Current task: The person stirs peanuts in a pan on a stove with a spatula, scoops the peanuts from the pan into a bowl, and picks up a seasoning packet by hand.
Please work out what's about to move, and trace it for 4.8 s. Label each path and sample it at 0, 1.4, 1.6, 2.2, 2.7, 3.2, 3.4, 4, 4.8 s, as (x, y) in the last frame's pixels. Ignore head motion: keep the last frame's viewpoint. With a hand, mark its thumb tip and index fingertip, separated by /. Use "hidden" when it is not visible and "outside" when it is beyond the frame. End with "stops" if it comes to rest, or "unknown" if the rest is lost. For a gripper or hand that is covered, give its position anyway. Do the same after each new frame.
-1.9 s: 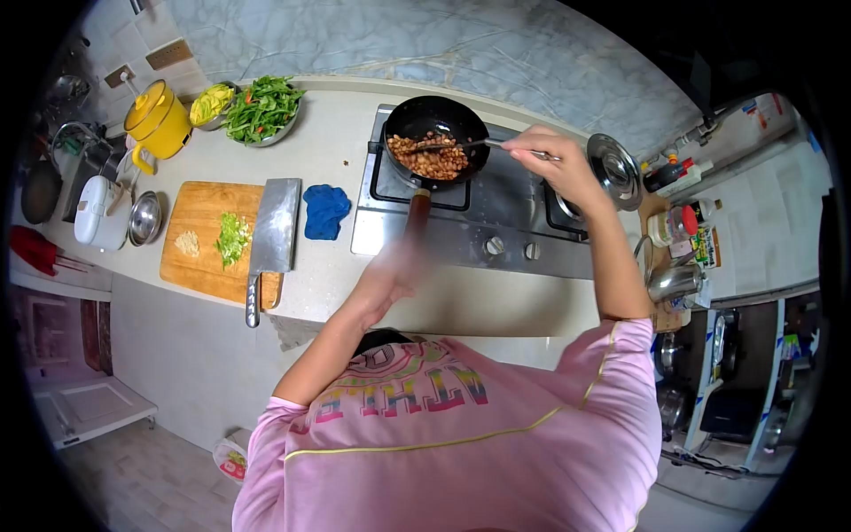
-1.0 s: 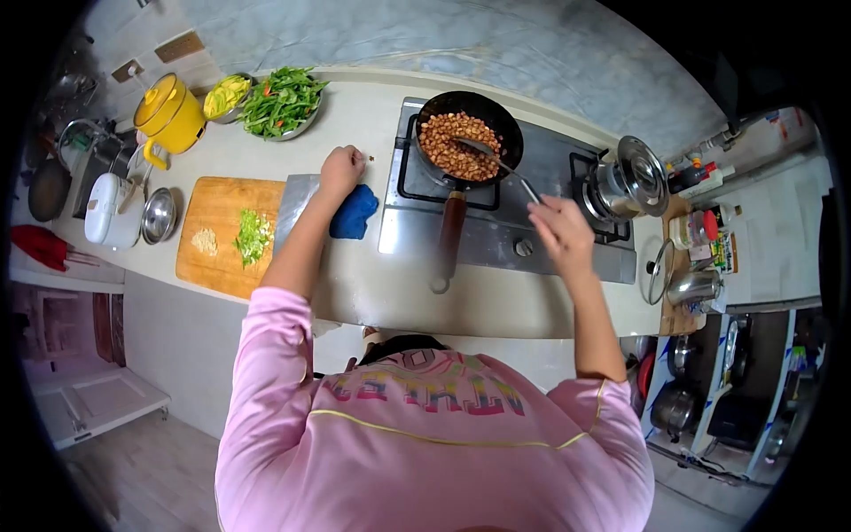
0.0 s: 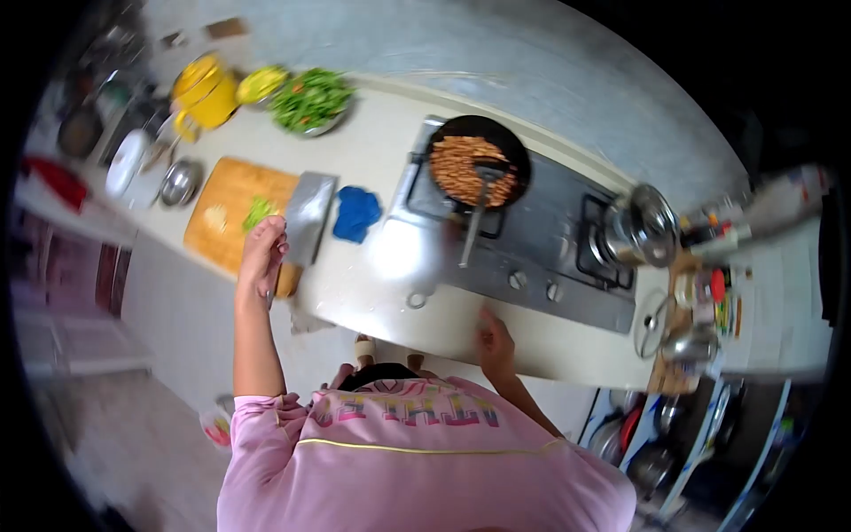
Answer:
left hand: (282, 221)/(285, 223) (195, 426)/(197, 431) (185, 422)/(189, 425) (189, 408)/(189, 408) (214, 390)/(214, 388) (301, 370)/(305, 364) (341, 353)/(349, 348) (357, 298)/(366, 294) (367, 283)/(376, 280)
right hand: (481, 335)/(487, 310) (279, 390)/(270, 373) (252, 377)/(246, 360) (288, 502)/(289, 488) (341, 511)/(348, 505) (403, 482)/(411, 474) (431, 446)/(441, 437) (519, 285)/(517, 271) (522, 263)/(529, 279)

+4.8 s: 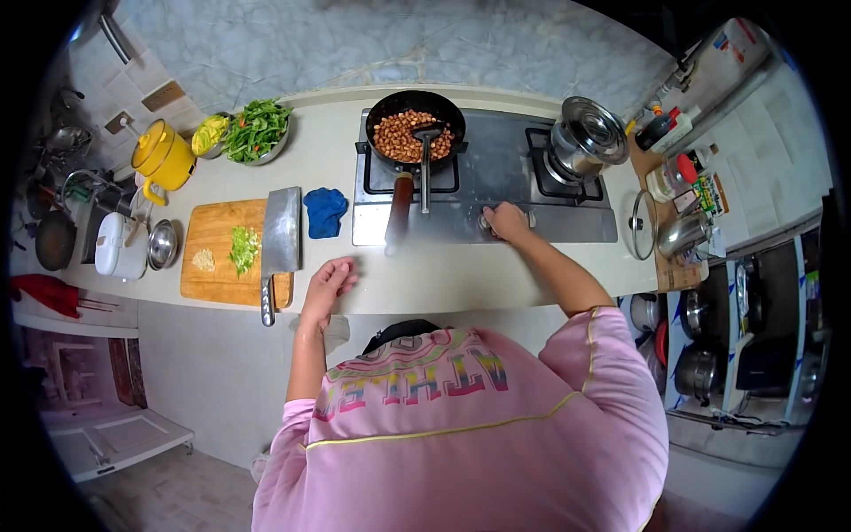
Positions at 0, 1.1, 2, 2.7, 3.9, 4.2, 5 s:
metal spatula: (427, 160) (411, 135) (463, 131) (447, 101) (448, 102) (431, 125) (454, 127)
left hand: (345, 263)/(353, 261) (411, 215)/(416, 223) (410, 220)/(413, 224) (403, 213)/(410, 219) stops
right hand: (483, 209)/(496, 222) (423, 137)/(420, 128) (493, 121)/(483, 123) (465, 89)/(460, 91) (464, 83)/(466, 92) (466, 133)/(456, 126) (471, 113)/(454, 111)

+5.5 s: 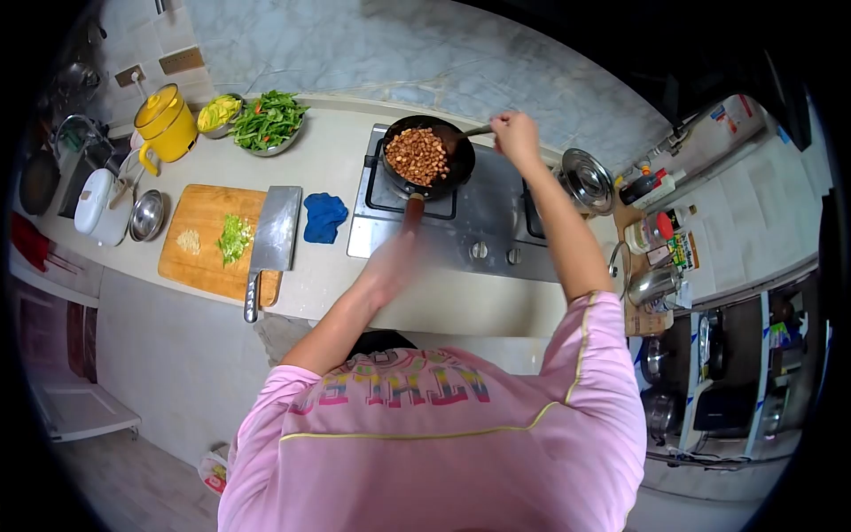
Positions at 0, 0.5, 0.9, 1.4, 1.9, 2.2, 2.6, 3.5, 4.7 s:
metal spatula: (472, 133) (470, 159) (450, 151) (449, 140) (470, 163) (480, 136) (448, 135) (476, 137) (481, 136)
right hand: (495, 122)/(491, 124) (515, 169)/(500, 161) (488, 149)/(484, 145) (489, 138)/(479, 137) (509, 156)/(498, 155) (511, 128)/(507, 132) (487, 132)/(477, 134) (510, 124)/(503, 126) (510, 120)/(507, 125)

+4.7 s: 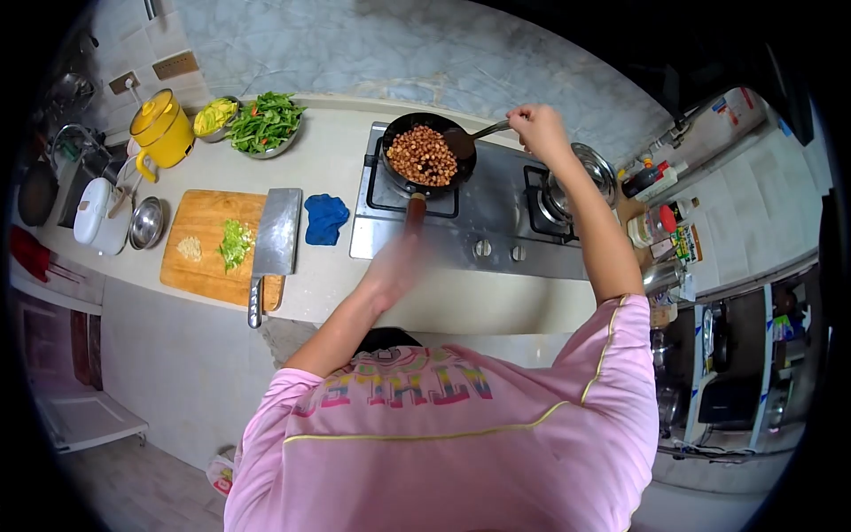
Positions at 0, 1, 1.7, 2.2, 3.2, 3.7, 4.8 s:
metal spatula: (483, 133) (447, 151) (451, 151) (462, 151) (447, 177) (447, 177) (475, 144)
small stainless steel bowl: (148, 223) (148, 223) (148, 223) (148, 223) (148, 223) (142, 200) (330, 265)
left hand: (415, 233)/(419, 240) (420, 234)/(422, 240) (413, 235)/(419, 238) (418, 234)/(425, 240) (141, 244)/(151, 249) (129, 219)/(117, 198) (322, 291)/(322, 285)
right hand: (513, 117)/(510, 122) (486, 146)/(475, 141) (504, 158)/(487, 153) (503, 145)/(490, 141) (510, 275)/(538, 249) (486, 305)/(520, 289) (509, 152)/(506, 153)

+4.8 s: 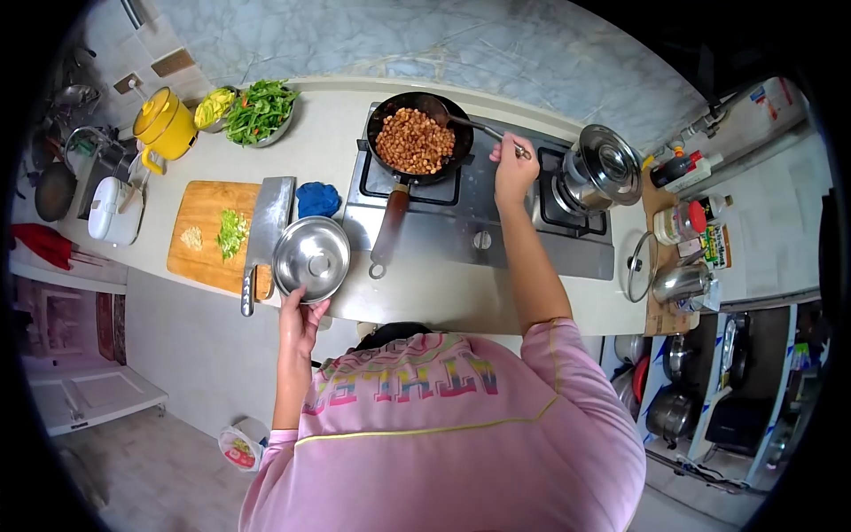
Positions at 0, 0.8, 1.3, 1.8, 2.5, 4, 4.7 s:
metal spatula: (472, 125) (448, 164) (458, 165) (469, 166) (445, 153) (445, 162) (474, 136)
small stainless steel bowl: (311, 259) (310, 233) (320, 216) (331, 207) (365, 163) (320, 198) (355, 158)
left hand: (302, 286)/(304, 278) (298, 260)/(298, 250) (303, 239)/(303, 230) (310, 223)/(320, 224) (331, 168)/(346, 172) (288, 212)/(304, 211) (320, 166)/(333, 168)
right hand: (507, 136)/(504, 136) (483, 175)/(480, 184) (503, 188)/(501, 196) (514, 190)/(511, 195) (515, 191)/(510, 190) (492, 177)/(490, 185) (535, 170)/(529, 172)

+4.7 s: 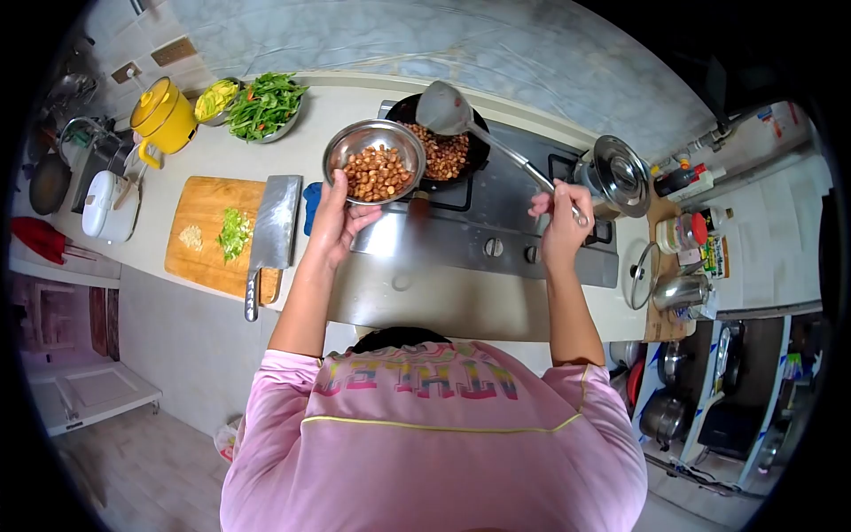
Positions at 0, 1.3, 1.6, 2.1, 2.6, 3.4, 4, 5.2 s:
metal spatula: (497, 145) (464, 159) (486, 145) (506, 142) (465, 142) (471, 119) (460, 133) (452, 121)
small stainless steel bowl: (374, 162) (334, 187) (374, 161) (379, 156) (320, 196) (357, 243) (359, 240) (347, 226)
left hand: (338, 170)/(349, 171) (300, 202)/(316, 202) (340, 170)/(348, 170) (343, 163)/(354, 168) (286, 212)/(304, 211) (331, 251)/(336, 247) (333, 249)/(338, 244) (318, 238)/(328, 238)
right hand: (561, 186)/(553, 187) (517, 181)/(515, 188) (550, 177)/(543, 180) (555, 173)/(549, 174) (481, 159)/(480, 154) (473, 111)/(482, 106) (469, 98)/(478, 108) (487, 97)/(483, 105)

